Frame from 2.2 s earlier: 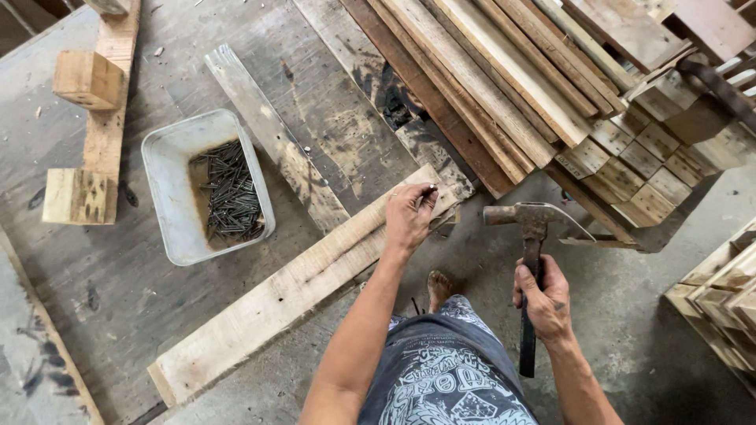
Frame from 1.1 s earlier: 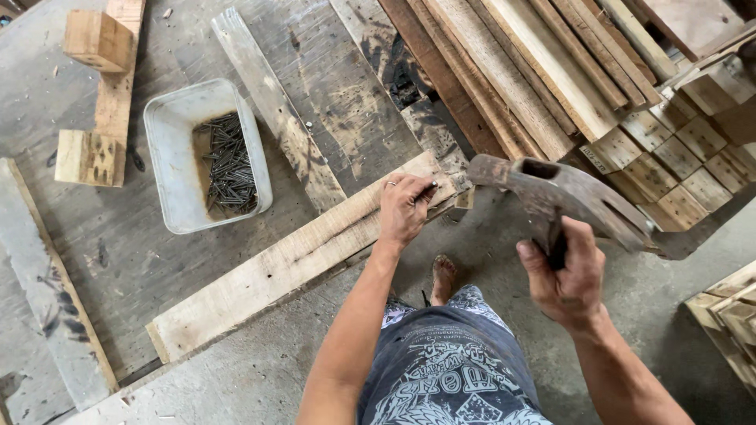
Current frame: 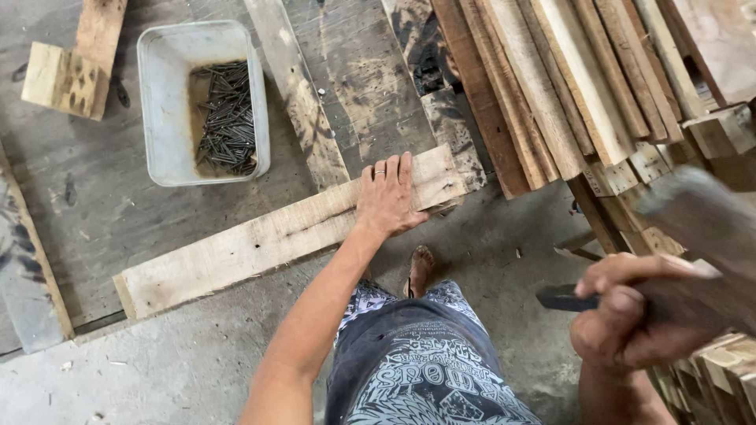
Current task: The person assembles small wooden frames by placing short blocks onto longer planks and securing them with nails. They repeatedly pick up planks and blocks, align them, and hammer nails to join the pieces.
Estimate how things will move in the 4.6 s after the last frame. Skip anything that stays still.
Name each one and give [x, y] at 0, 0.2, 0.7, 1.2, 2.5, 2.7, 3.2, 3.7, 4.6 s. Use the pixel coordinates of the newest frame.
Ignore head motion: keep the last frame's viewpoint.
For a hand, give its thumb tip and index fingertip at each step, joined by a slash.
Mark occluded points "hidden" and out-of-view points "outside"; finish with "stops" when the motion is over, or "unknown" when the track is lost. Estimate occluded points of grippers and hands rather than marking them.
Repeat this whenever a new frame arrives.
claw hammer: [685, 260] [492, 213] [594, 224] [727, 270] [506, 216] [529, 210] [508, 216] [500, 222] [491, 227]
left hand: [426, 218]/[404, 153] [428, 221]/[406, 153] [430, 217]/[408, 151] [431, 217]/[408, 150] [436, 211]/[415, 148] [437, 208]/[416, 145] [407, 161]/[382, 122] [232, 132]/[238, 133] [224, 130]/[213, 119]
right hand: [610, 286]/[629, 261] [502, 237]/[513, 217] [535, 242]/[558, 228] [707, 283]/[752, 294] [514, 238]/[542, 228] [502, 237]/[518, 237] [489, 236]/[507, 226] [479, 238]/[494, 226] [471, 243]/[484, 228]

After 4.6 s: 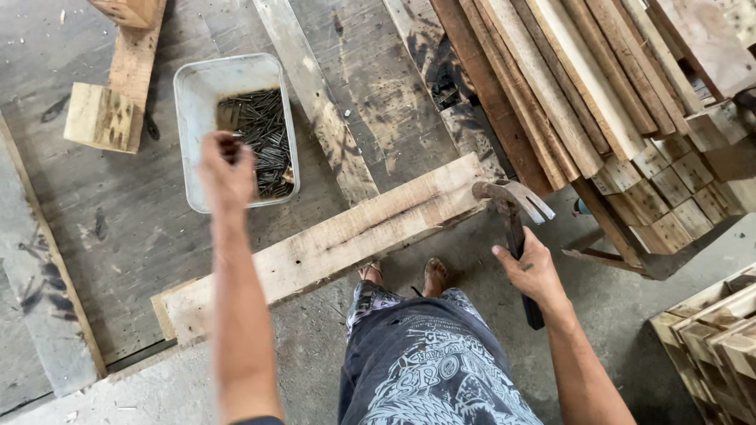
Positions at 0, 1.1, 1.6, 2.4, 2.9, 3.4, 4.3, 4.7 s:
claw hammer: [515, 230] [517, 184] [714, 219] [525, 191] [520, 199] [512, 206] [519, 203] [468, 174]
dark metal nail: [230, 150] [450, 172] [460, 170] hidden hidden hidden hidden hidden
left hand: [256, 154]/[245, 144] [457, 173]/[456, 169] [444, 227]/[418, 169] [443, 229]/[418, 170] [446, 228]/[420, 169] [447, 225]/[426, 169] [358, 172]/[347, 155] [271, 164]/[275, 165]
right hand: [497, 247]/[508, 232] [500, 209]/[518, 202] [600, 204]/[596, 198] [514, 217]/[522, 214] [508, 216]/[516, 215] [499, 219]/[512, 219] [498, 226]/[510, 220] [468, 200]/[487, 187]

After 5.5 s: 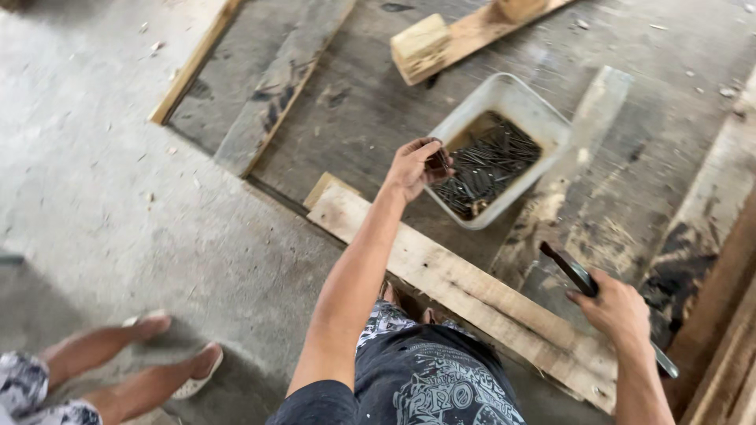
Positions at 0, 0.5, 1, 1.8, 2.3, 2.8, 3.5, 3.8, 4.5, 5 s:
claw hammer: [581, 280] [563, 305] [487, 309] [446, 232] [445, 221] [449, 218] [452, 219] [454, 221] [458, 238] [456, 243]
long pale wooden plank: [463, 293] [463, 293] [463, 293] [458, 286] [456, 285] [461, 285] [464, 283] [466, 283] [488, 302] [456, 288]
dark metal nail: [437, 159] [400, 159] [311, 197] hidden hidden hidden hidden hidden hidden hidden
left hand: [439, 141]/[443, 144] [411, 147]/[413, 148] [315, 183]/[319, 171] [365, 196]/[374, 197] [356, 194]/[372, 191] [366, 194]/[380, 192] [366, 195]/[381, 193] [367, 198]/[381, 197] [328, 239]/[336, 202] [339, 262]/[338, 240]
right hand: [568, 294]/[585, 279] [545, 321]/[562, 314] [462, 324]/[473, 325] [431, 247]/[445, 239] [426, 237]/[440, 228] [429, 235]/[445, 225] [431, 235]/[449, 227] [432, 239]/[450, 231] [440, 256]/[456, 248] [434, 261]/[454, 253]

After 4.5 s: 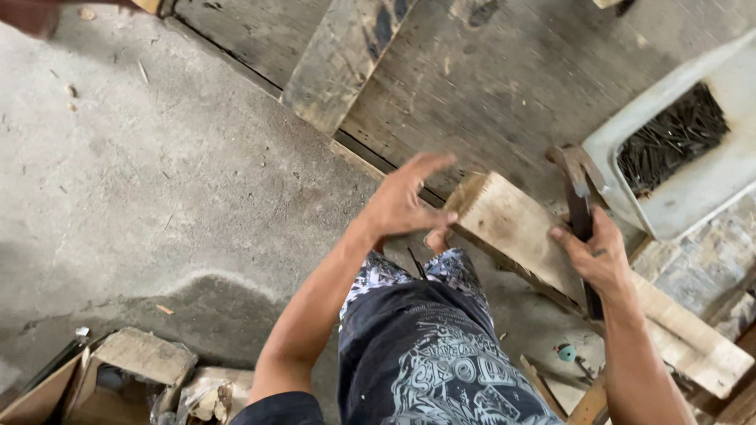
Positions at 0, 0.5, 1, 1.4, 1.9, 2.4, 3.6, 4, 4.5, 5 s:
claw hammer: [579, 213] [579, 220] [578, 223] [577, 217] [574, 215] [571, 216] [542, 186] [544, 188] [597, 241] [612, 336]
dark metal nail: hidden hidden hidden hidden hidden hidden [502, 206] [495, 218] [491, 223] [488, 225]
left hand: [451, 218]/[453, 164] [452, 240]/[460, 218] [455, 239]/[459, 218] [450, 238]/[444, 211] [449, 228]/[455, 216] [446, 225]/[448, 218] [485, 200]/[484, 191] [475, 211]/[481, 204] [465, 213]/[486, 206] [461, 217]/[489, 212]
right hand: [554, 230]/[570, 222] [551, 238]/[569, 227] [548, 237]/[568, 225] [549, 232]/[570, 224] [546, 230]/[568, 225] [543, 229]/[565, 220] [520, 213]/[541, 207] [523, 214]/[545, 211] [565, 266]/[582, 252] [550, 348]/[565, 334]

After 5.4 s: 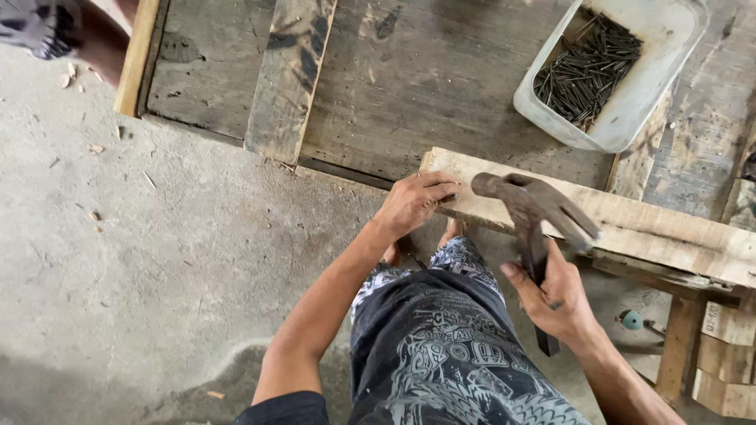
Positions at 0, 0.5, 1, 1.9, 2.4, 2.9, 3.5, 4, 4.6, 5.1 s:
claw hammer: [532, 240] [522, 231] [530, 231] [549, 231] [556, 225] [559, 233] [559, 234] [560, 231] [550, 233] [628, 306]
long pale wooden plank: [593, 218] [593, 218] [569, 214] [593, 208] [589, 209] stops
left hand: [440, 199]/[458, 187] [420, 143]/[422, 130] [462, 158]/[450, 141] [462, 157]/[454, 141] [463, 208]/[436, 177] [495, 209]/[437, 179] [494, 208]/[434, 182] [495, 214]/[436, 177] [468, 158]/[459, 140] [462, 162]/[453, 147]
right hand: [505, 265]/[523, 247] [507, 252]/[524, 239] [510, 251]/[526, 248] [519, 257]/[534, 250] [533, 250]/[548, 244] [534, 254]/[550, 253] [534, 255]/[550, 253] [537, 254]/[550, 247] [530, 256]/[546, 253] [666, 289]/[669, 278]

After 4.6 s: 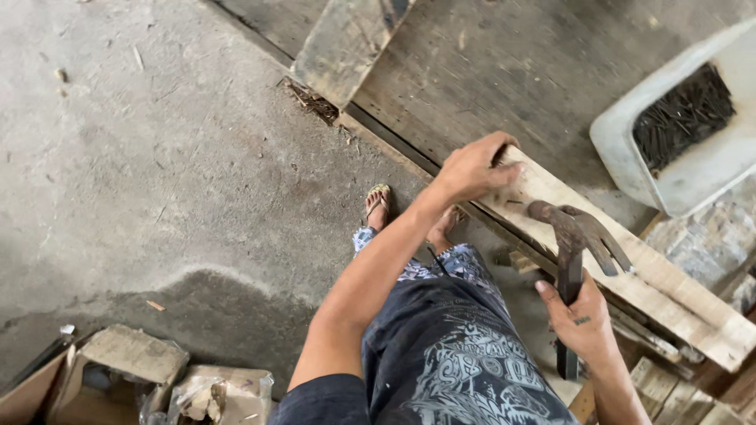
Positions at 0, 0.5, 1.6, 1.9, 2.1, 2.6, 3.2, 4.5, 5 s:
claw hammer: [569, 269] [642, 374] [743, 396] [580, 263] [726, 376] [741, 376] outside [571, 256] [556, 258]
left hand: [522, 168]/[516, 144] [513, 169]/[506, 149] [518, 166]/[513, 145] [520, 161]/[515, 140] [519, 163]/[513, 143] [518, 162]/[514, 141] [522, 159]/[517, 142] [525, 151]/[523, 141] [520, 147]/[519, 140]
right hand: [541, 284]/[557, 286] [691, 374]/[694, 362] [730, 390]/[743, 366] [548, 286]/[561, 288] [739, 371]/[743, 357] outside outside [549, 284]/[560, 277] [523, 277]/[529, 272]

